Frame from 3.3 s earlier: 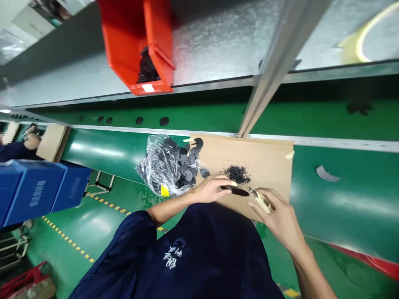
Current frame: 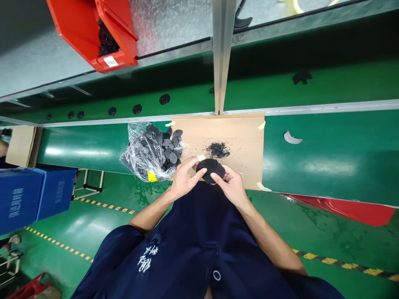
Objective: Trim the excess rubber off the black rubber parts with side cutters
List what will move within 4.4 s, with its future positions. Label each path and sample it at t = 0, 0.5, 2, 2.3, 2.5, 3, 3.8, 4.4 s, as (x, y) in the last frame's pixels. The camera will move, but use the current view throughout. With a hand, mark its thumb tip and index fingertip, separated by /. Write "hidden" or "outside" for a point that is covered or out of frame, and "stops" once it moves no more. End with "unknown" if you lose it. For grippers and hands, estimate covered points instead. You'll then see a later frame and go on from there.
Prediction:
side cutters with cream handles: (231, 171) (231, 171) (231, 171) (231, 171) (226, 174) (226, 166) (228, 165) (234, 161)
black oval rubber part: (211, 170) (214, 168) (209, 173) (193, 156) (196, 157) (202, 158) (205, 159) (211, 150)
left hand: (206, 166)/(206, 157) (211, 167)/(214, 157) (210, 180)/(218, 169) (195, 152)/(197, 152) (198, 154)/(199, 153) (207, 164)/(210, 157) (208, 166)/(211, 161) (213, 157)/(216, 151)
right hand: (210, 172)/(210, 168) (216, 164)/(219, 172) (212, 179)/(207, 174) (224, 176)/(232, 164) (227, 178)/(227, 169) (220, 172)/(218, 157) (224, 169)/(219, 161) (228, 163)/(229, 155)

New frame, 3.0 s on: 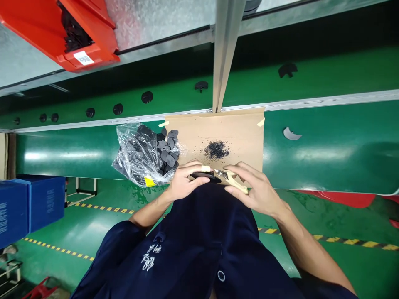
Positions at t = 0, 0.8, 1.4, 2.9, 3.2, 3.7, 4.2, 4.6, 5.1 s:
side cutters with cream handles: (233, 180) (235, 179) (241, 170) (234, 175) (235, 171) (203, 166) (223, 171) (222, 171) (223, 165)
black oval rubber part: (206, 177) (210, 178) (214, 162) (216, 177) (220, 169) (193, 169) (173, 98) (170, 99) (166, 101)
black oval rubber part: (201, 86) (201, 86) (201, 86) (201, 86) (201, 86) (201, 86) (201, 86) (181, 69) (190, 130)
left hand: (211, 179)/(213, 170) (212, 182)/(214, 174) (215, 166)/(219, 159) (207, 176)/(215, 170) (213, 172)/(218, 165) (195, 160)/(202, 169) (170, 100)/(173, 100) (186, 91)/(191, 84) (192, 141)/(195, 142)
right hand: (225, 186)/(221, 168) (229, 183)/(223, 172) (232, 172)/(231, 161) (233, 172)/(225, 169) (236, 170)/(228, 164) (199, 166)/(201, 161) (222, 172)/(224, 167) (222, 172)/(224, 167) (199, 155)/(209, 145)

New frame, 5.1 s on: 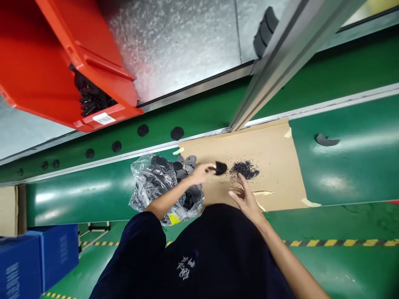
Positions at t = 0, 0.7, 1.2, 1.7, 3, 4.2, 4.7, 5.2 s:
black oval rubber part: (177, 133) (185, 124) (171, 140) stops
black oval rubber part: (219, 168) (239, 194) (259, 204) (258, 206) (268, 227) (274, 248) (293, 272) (293, 278)
small dark rubber disc: hidden hidden (192, 161) (238, 227) (279, 251) hidden hidden hidden
left hand: (213, 170)/(217, 171) (179, 126)/(183, 124) (190, 159)/(189, 155) (232, 231)/(226, 220) (286, 252)/(275, 233) (312, 294)/(304, 269) outside outside
right hand: (230, 190)/(235, 174) (237, 192)/(239, 198) (260, 209)/(257, 207) (279, 230)/(267, 225) (302, 265)/(288, 248) (304, 280)/(296, 272) (318, 295)/(315, 298) outside

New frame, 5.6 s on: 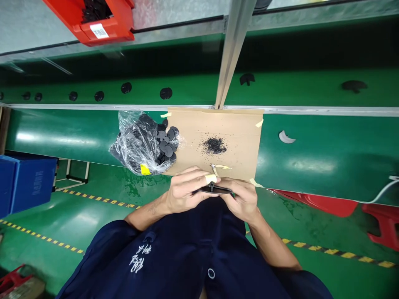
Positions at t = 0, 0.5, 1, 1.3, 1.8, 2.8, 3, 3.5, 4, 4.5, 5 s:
side cutters with cream handles: (219, 169) (219, 169) (217, 169) (226, 162) (227, 144) (235, 145) (234, 146) (222, 145) (233, 153) (233, 156) (234, 157)
black oval rubber part: (213, 189) (213, 185) (188, 158) (197, 154) (203, 149) (203, 147) (213, 148) (206, 146) (210, 156) (210, 159) (208, 159)
left hand: (218, 191)/(225, 176) (220, 191)/(225, 180) (188, 148)/(188, 148) (202, 154)/(202, 149) (208, 151)/(210, 144) (212, 149)/(216, 138) (214, 152)/(220, 143) (206, 148)/(209, 141) (206, 156)/(213, 149) stops
right hand: (215, 187)/(211, 185) (215, 185)/(210, 184) (215, 174)/(218, 164) (222, 164)/(221, 154) (219, 157)/(216, 142) (230, 149)/(227, 145) (228, 150)/(227, 147) (220, 148)/(213, 144) (230, 156)/(225, 149) (228, 159)/(223, 152) (230, 158)/(224, 155)

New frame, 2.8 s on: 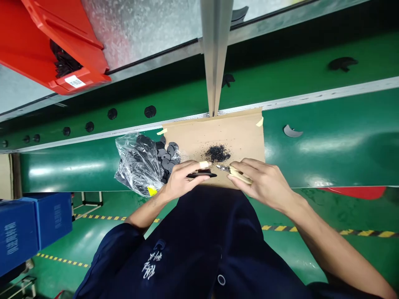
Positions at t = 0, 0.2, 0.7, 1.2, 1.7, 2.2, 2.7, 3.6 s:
side cutters with cream handles: (236, 173) (234, 171) (222, 175) (235, 186) (235, 191) (237, 189) (232, 177) (221, 180)
black oval rubber part: (202, 174) (213, 171) (205, 171) (212, 185) (212, 190) (210, 189) (211, 175) (179, 103)
left hand: (212, 175)/(214, 163) (215, 175)/(219, 163) (206, 172)/(207, 165) (207, 184)/(213, 177) (208, 187)/(215, 180) (207, 188)/(214, 180) (209, 179)/(214, 170) (174, 104)/(178, 104)
right hand: (231, 172)/(227, 165) (229, 171)/(228, 165) (221, 170)/(212, 167) (233, 181)/(226, 173) (231, 185)/(224, 177) (234, 183)/(226, 178) (229, 178)/(225, 171) (223, 180)/(223, 175)

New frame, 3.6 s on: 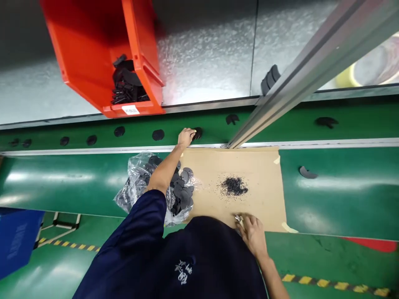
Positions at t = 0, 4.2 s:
black oval rubber part: (197, 133) (169, 142)
black oval rubber part: (232, 120) (206, 210)
left hand: (193, 134)/(196, 134) (216, 238)/(201, 220)

